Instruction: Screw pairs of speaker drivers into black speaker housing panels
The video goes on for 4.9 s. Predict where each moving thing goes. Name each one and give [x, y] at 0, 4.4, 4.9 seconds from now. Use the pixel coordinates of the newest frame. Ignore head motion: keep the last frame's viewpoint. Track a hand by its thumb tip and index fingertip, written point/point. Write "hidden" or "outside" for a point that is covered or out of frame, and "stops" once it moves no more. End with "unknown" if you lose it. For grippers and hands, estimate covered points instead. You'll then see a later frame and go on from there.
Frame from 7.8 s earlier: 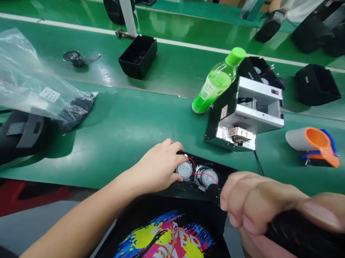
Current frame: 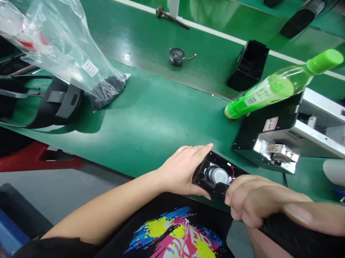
black electric screwdriver: [278, 226] outside [264, 226]
left hand: [212, 200]/[215, 144] [201, 197]/[209, 141] [203, 199]/[212, 150]

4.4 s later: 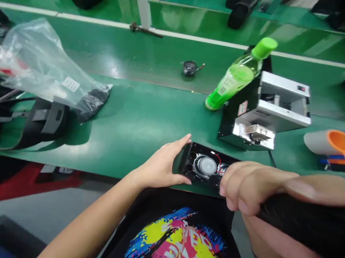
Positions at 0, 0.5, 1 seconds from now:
black electric screwdriver: [286, 211] [222, 187] [237, 188]
black speaker housing with drivers: [212, 169] [206, 166] [208, 165]
left hand: [193, 186]/[191, 132] [194, 187]/[195, 140] [195, 186]/[194, 139]
right hand: [308, 245]/[260, 205] [228, 216]/[209, 170] [244, 185]/[246, 185]

